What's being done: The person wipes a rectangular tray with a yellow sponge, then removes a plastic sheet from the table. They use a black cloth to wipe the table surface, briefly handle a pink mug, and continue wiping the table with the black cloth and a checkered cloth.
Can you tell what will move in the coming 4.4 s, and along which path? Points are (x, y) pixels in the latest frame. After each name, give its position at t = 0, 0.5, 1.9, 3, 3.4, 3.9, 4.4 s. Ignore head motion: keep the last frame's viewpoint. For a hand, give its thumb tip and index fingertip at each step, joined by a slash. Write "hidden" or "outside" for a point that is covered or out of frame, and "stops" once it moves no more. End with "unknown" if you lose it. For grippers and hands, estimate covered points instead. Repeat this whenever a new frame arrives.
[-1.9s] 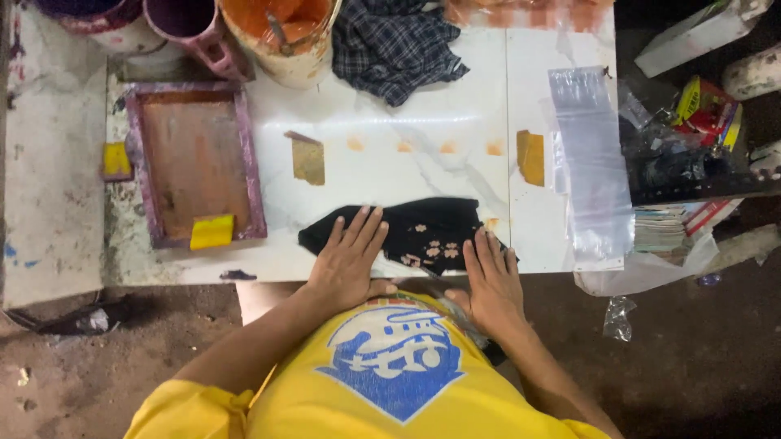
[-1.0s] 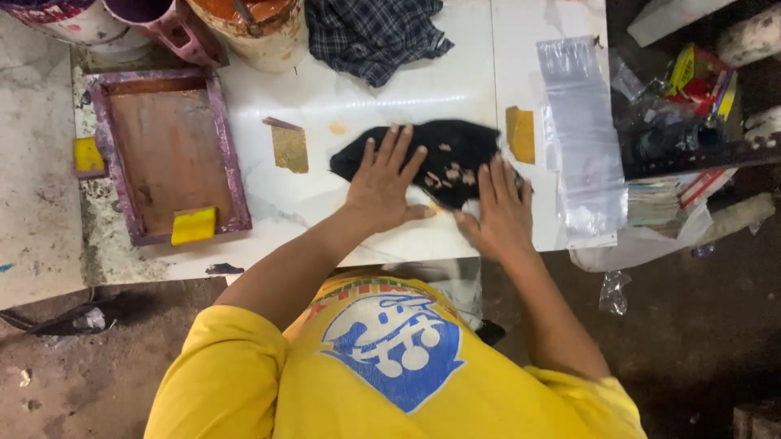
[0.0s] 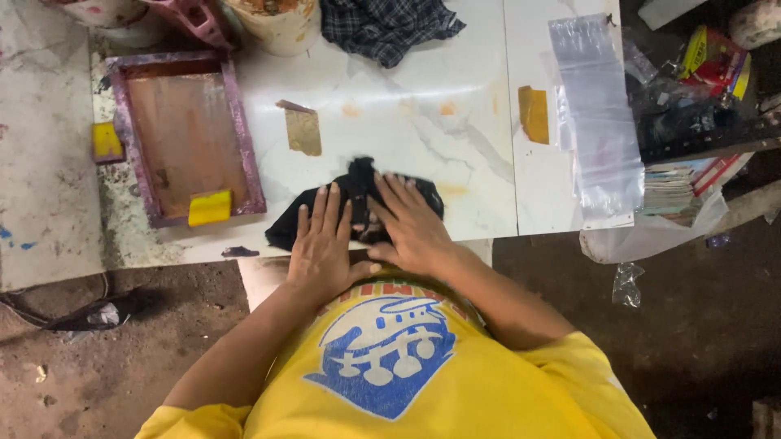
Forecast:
black floral cloth: (358, 210) (472, 181) (425, 97) (369, 195) (451, 163) (341, 171) (457, 119)
left hand: (384, 272)/(350, 203) (461, 234)/(461, 166) (426, 157)/(401, 101) (383, 239)/(355, 182) (441, 194)/(432, 140) (332, 219)/(330, 201) (433, 196)/(429, 173)
right hand: (363, 256)/(368, 197) (467, 224)/(506, 183) (422, 126)/(450, 87) (387, 236)/(378, 191) (449, 179)/(471, 149) (347, 196)/(323, 164) (436, 125)/(448, 80)

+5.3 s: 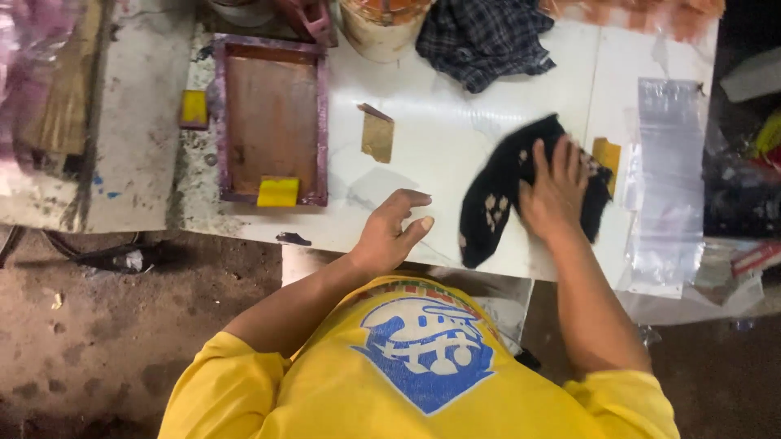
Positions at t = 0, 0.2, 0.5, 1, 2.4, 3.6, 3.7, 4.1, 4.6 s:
black floral cloth: (531, 183) (474, 152) (501, 146) (478, 170) (499, 172) (517, 206) (509, 198) (570, 229) (570, 229)
pink mug: (305, 16) (305, 16) (305, 16) (305, 16) (305, 16) (305, 16) (305, 16) (305, 16) outside
purple rectangular screen frame (tray) with yellow sponge: (271, 121) (271, 121) (271, 121) (271, 121) (255, 130) (243, 140) stops
left hand: (428, 220)/(427, 200) (430, 210)/(423, 183) (393, 190)/(385, 164) (370, 152)/(351, 117) (193, 163)/(204, 172) (427, 253)/(428, 212) (443, 261)/(449, 211) (327, 45)/(289, 30) (305, 8)/(310, 18)
right hand: (517, 186)/(533, 144) (452, 150)/(459, 107) (489, 149)/(509, 109) (464, 180)/(482, 138) (493, 176)/(516, 140) (500, 206)/(512, 165) (491, 193)/(507, 156) (505, 204)/(503, 186) (473, 221)/(481, 188)

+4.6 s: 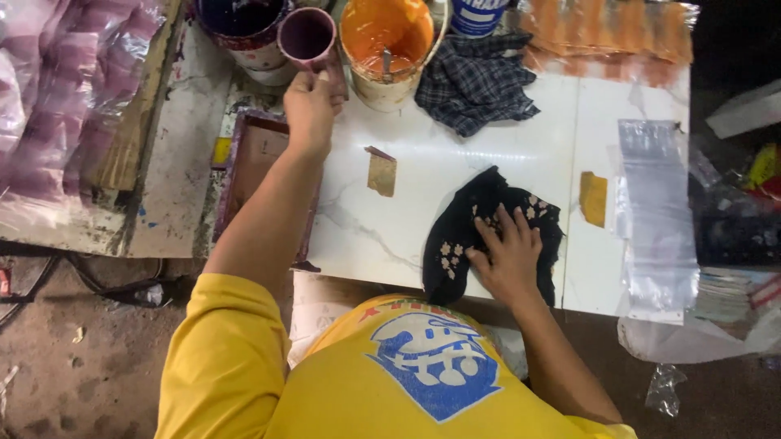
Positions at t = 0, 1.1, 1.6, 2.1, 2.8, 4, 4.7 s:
pink mug: (311, 46) (425, 200) (447, 198) (446, 198) (419, 190) (428, 192) (401, 182)
left hand: (325, 73)/(329, 81) (406, 244)/(398, 250) (414, 250)/(404, 251) (416, 251)/(410, 251) (407, 229)/(397, 233) (413, 231)/(404, 235) (393, 222)/(383, 228)
right hand: (473, 250)/(480, 220) (460, 271)/(451, 236) (446, 254)/(444, 243) (445, 249)/(446, 246) (530, 228)/(525, 249) (495, 228)/(496, 236) (470, 213)/(469, 198)

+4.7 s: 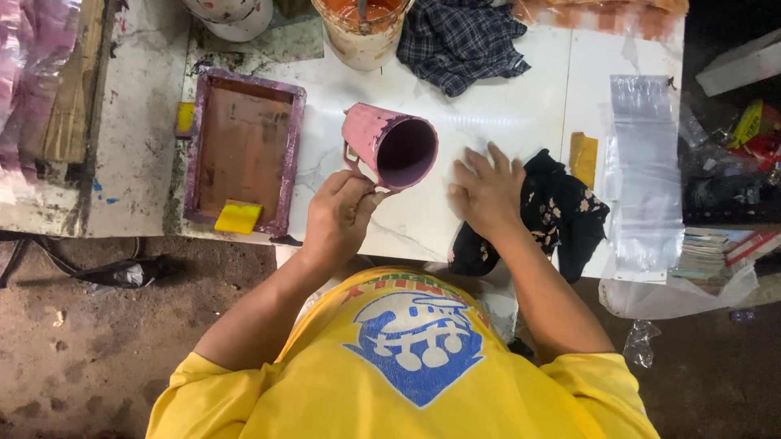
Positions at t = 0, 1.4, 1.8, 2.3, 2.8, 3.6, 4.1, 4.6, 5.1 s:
black floral cloth: (539, 213) (539, 213) (539, 213) (539, 213) (533, 219) (534, 220) (528, 219) (482, 221) (482, 221)
pink mug: (389, 146) (421, 154) (394, 147) (337, 95) outside (276, 1) (285, 25) stops
left hand: (381, 191)/(370, 198) (407, 208)/(403, 211) (385, 192)/(375, 195) (326, 148)/(325, 151) (276, 28)/(281, 50) (285, 37)/(291, 48) (490, 251)/(486, 205) (445, 212)/(454, 184) (447, 184)/(472, 178)
right hand: (461, 180)/(459, 164) (443, 213)/(444, 212) (471, 183)/(469, 150) (473, 175)/(483, 147) (503, 204)/(528, 179) (501, 206)/(530, 178) (526, 212)/(535, 194) (499, 225)/(490, 217) (471, 223)/(462, 202)

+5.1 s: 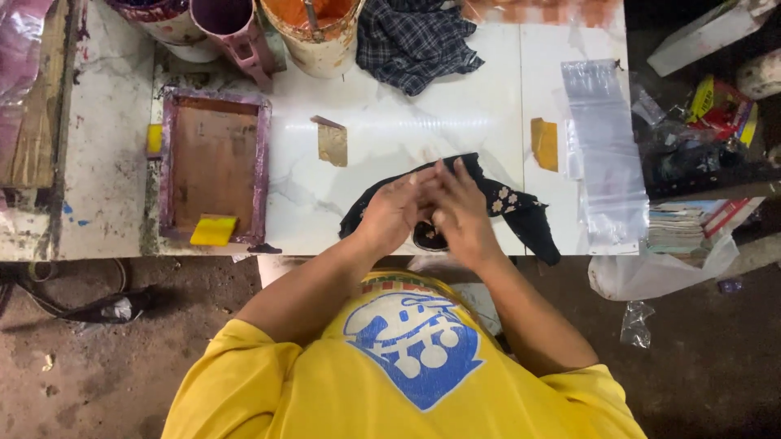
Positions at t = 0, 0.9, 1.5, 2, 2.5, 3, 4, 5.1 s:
black floral cloth: (454, 205) (454, 205) (454, 205) (432, 182) (398, 123) (461, 202) (431, 176) (486, 195)
left hand: (413, 175)/(437, 169) (422, 203)/(420, 196) (416, 203)/(413, 195) (413, 235)/(406, 185) (397, 166)/(381, 128) (450, 243)/(448, 188) (416, 205)/(406, 164) (475, 223)/(483, 184)
right hand: (439, 211)/(430, 193) (473, 202)/(457, 201) (481, 210)/(484, 217) (451, 213)/(466, 175) (388, 151)/(400, 131) (473, 233)/(479, 213) (439, 234)/(442, 192) (490, 219)/(495, 185)

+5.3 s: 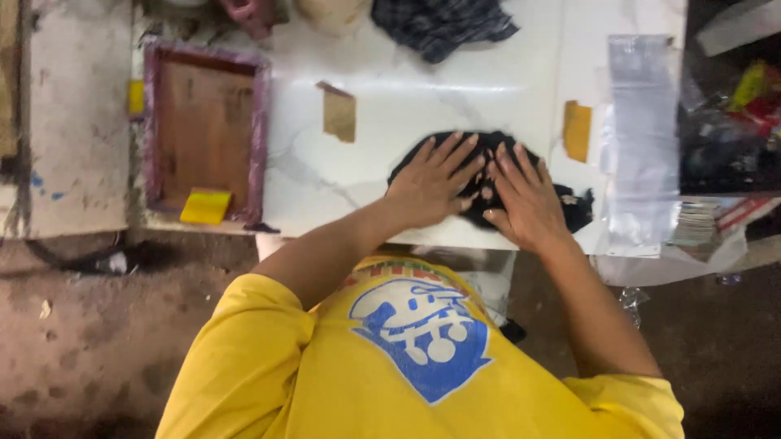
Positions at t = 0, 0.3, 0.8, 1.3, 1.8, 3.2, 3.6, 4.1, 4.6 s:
black floral cloth: (483, 180) (411, 178) (395, 215) (518, 203) (498, 145) (470, 183) (503, 103) (518, 159) (486, 197)
left hand: (470, 203)/(479, 159) (398, 198)/(395, 148) (374, 238)/(363, 189) (509, 224)/(534, 181) (487, 155)/(506, 108) (456, 196)/(467, 149) (498, 111)/(508, 64) (500, 169)/(527, 128) (483, 214)/(493, 169)
right hand: (478, 214)/(486, 165) (406, 233)/(397, 168) (386, 265)/(370, 206) (494, 245)/(530, 198) (483, 170)/(508, 123) (458, 212)/(474, 164) (492, 116)/(515, 74) (502, 189)/(526, 148) (493, 203)/(503, 178)

